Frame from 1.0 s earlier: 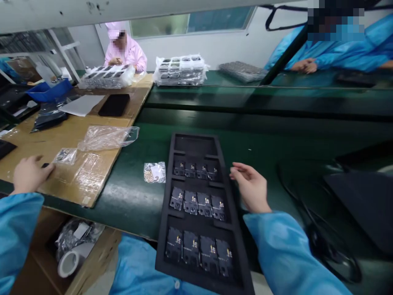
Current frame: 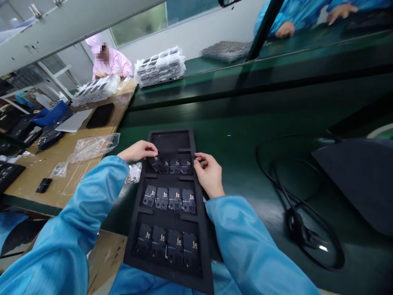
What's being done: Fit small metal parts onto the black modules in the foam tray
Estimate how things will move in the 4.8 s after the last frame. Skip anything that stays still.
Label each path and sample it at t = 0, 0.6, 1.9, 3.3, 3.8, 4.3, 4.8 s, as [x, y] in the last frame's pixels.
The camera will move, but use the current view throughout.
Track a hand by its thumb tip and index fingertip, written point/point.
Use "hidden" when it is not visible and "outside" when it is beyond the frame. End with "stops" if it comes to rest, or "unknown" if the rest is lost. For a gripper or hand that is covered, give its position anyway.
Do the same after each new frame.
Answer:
bunch of black modules: [155, 163] [164, 164] [174, 175] [156, 166] [136, 164] [149, 171] [148, 173]
black module: [186, 166] [186, 166] [179, 175] [165, 163] [163, 165] [159, 171] [157, 172]
left hand: [158, 155]/[158, 156] [168, 161]/[171, 158] [183, 186]/[182, 162] [155, 177]/[155, 155] [144, 168]/[134, 151] [156, 178]/[150, 161] [153, 177]/[149, 160]
right hand: [197, 161]/[195, 155] [197, 162]/[195, 155] [180, 177]/[178, 162] [154, 159]/[159, 156] [155, 158]/[154, 157] [149, 163]/[150, 161] [145, 168]/[147, 164]

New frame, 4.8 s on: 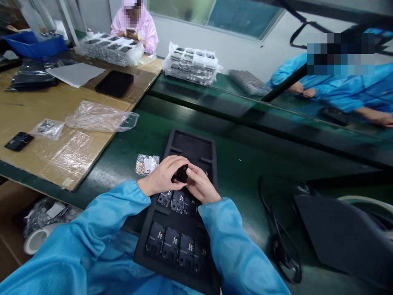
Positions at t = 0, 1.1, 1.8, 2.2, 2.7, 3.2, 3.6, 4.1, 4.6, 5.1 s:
bunch of black modules: [181, 174] [206, 174] [208, 173] [218, 179] [217, 179] [214, 177] [203, 179] [197, 174] [193, 168] [190, 167]
black module: [184, 174] [239, 171] [236, 172] [222, 179] [220, 180] [216, 178] [204, 180] [197, 175] [194, 169] [190, 167]
left hand: [184, 180]/[191, 162] [204, 182]/[212, 166] [204, 180]/[217, 165] [215, 186]/[239, 169] [211, 186]/[236, 171] [211, 189]/[228, 161] [203, 197]/[205, 157] [197, 183]/[200, 156] [187, 167]/[199, 154] [188, 170]/[196, 153]
right hand: [185, 170]/[178, 163] [251, 168]/[243, 163] [246, 168]/[240, 163] [228, 176]/[218, 165] [228, 177]/[216, 165] [230, 175]/[216, 163] [234, 171]/[216, 162] [229, 173]/[213, 164] [227, 172]/[213, 163] [226, 172]/[211, 163]

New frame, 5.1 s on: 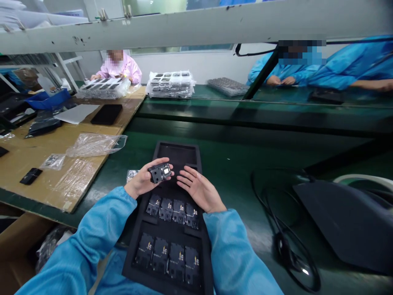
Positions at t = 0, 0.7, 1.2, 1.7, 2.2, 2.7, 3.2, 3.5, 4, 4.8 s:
bunch of black modules: [160, 173] [163, 179] [163, 180] [163, 180] [157, 178] [159, 179] [159, 176] [171, 175] stops
black module: [160, 173] [165, 179] [165, 179] [164, 180] [160, 177] [162, 179] [160, 175] [171, 175] stops
left hand: [153, 175]/[167, 160] [169, 191]/[170, 164] [166, 191]/[171, 165] [166, 193]/[171, 165] [162, 189]/[166, 167] [161, 189]/[167, 169] [162, 185]/[165, 165] [170, 185]/[175, 168] stops
right hand: [196, 172]/[186, 167] [159, 178]/[160, 177] unknown

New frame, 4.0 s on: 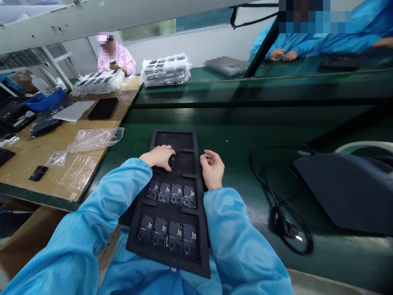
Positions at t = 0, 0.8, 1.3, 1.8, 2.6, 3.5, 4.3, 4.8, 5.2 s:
bunch of black modules: [171, 161] [170, 161] [176, 160] [180, 164] [161, 160] [183, 164] [171, 159] [176, 158] [185, 162]
black module: [172, 161] [170, 161] [178, 160] [183, 164] [189, 159] [186, 164] [191, 160] [188, 161] [187, 162]
left hand: [169, 170]/[175, 155] [167, 170]/[173, 155] [175, 170]/[185, 152] [179, 176]/[191, 154] [159, 167]/[166, 153] [183, 179]/[194, 156] [171, 168]/[173, 151] [180, 168]/[188, 143] [186, 173]/[197, 152]
right hand: [202, 156]/[204, 151] [200, 156]/[203, 152] [195, 154]/[196, 149] [183, 163]/[181, 155] [194, 155]/[191, 150] [187, 162]/[183, 155] [196, 155]/[191, 150] [190, 156]/[185, 152] [190, 156]/[185, 155]

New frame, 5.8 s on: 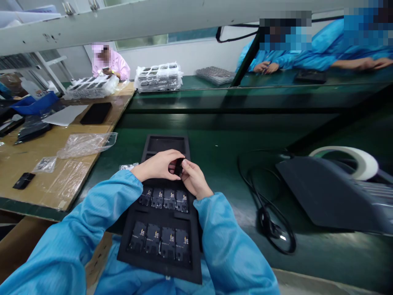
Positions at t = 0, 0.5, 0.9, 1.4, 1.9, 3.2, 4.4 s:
bunch of black modules: [177, 167] [170, 159] [174, 165] [187, 162] [173, 163] [169, 167] hidden
black module: [179, 167] [196, 159] [196, 159] [189, 162] [177, 162] [179, 167] [179, 167]
left hand: [177, 176]/[186, 160] [173, 167]/[174, 151] [175, 174]/[178, 159] [186, 172]/[195, 151] [176, 169]/[180, 156] [169, 173]/[174, 159] [142, 177]/[144, 174]
right hand: [182, 161]/[176, 160] [205, 152]/[195, 150] [207, 152]/[196, 151] [195, 155]/[185, 155] [197, 157]/[196, 155] [191, 159]/[190, 157] [188, 157]/[190, 159]

